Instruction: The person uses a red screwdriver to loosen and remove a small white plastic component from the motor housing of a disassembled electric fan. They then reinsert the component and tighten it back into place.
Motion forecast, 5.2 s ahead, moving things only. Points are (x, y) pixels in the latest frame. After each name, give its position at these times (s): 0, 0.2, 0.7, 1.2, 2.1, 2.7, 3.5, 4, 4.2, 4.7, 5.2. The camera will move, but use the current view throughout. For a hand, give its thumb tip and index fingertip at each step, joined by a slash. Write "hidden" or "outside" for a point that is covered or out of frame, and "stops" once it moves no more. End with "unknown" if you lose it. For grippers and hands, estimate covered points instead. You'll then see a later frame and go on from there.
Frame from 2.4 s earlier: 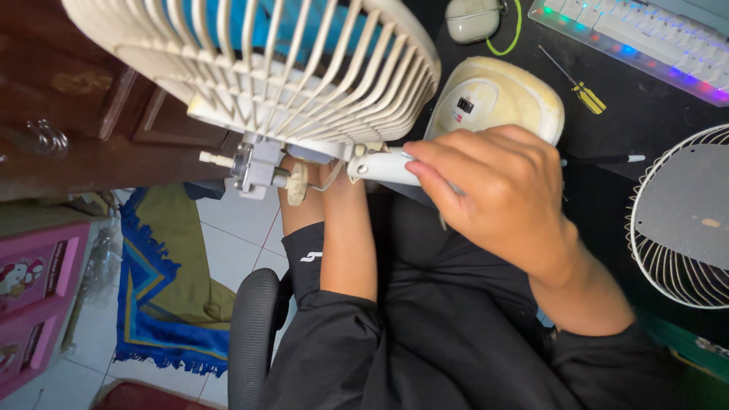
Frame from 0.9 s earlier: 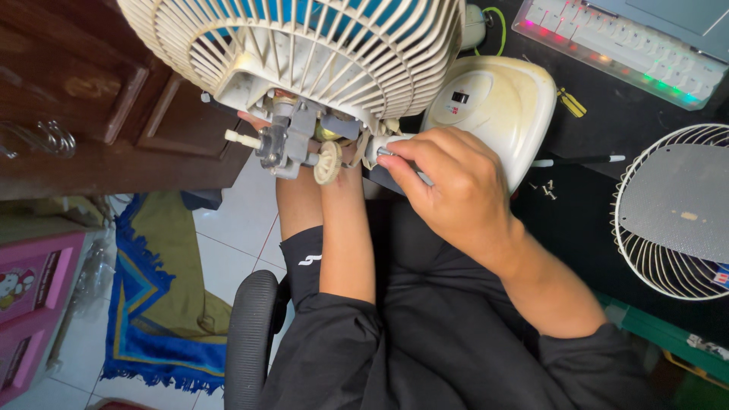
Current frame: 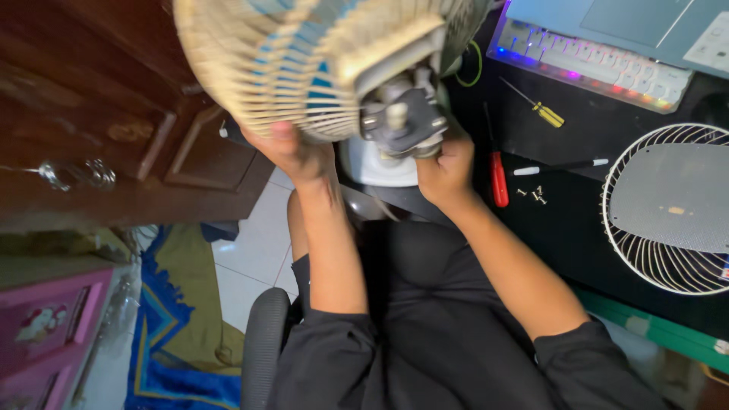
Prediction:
cream electric fan with blue blades: (353, 80) (365, 69) (367, 65) (369, 55) (377, 53) (370, 44) (371, 35) stops
left hand: (283, 130)/(255, 71) (304, 112)/(265, 65) (300, 116)/(262, 68) (304, 134)/(270, 80) (314, 129)/(287, 86) (310, 130)/(284, 86) (308, 128)/(281, 81) (310, 126)/(284, 81) stops
right hand: (412, 135)/(412, 121) (413, 135)/(413, 118) (409, 127)/(404, 127) (410, 137)/(408, 142) (419, 132)/(408, 124) (415, 124)/(417, 145) (418, 126)/(418, 146) (416, 125)/(412, 139) (418, 125)/(417, 144) stops

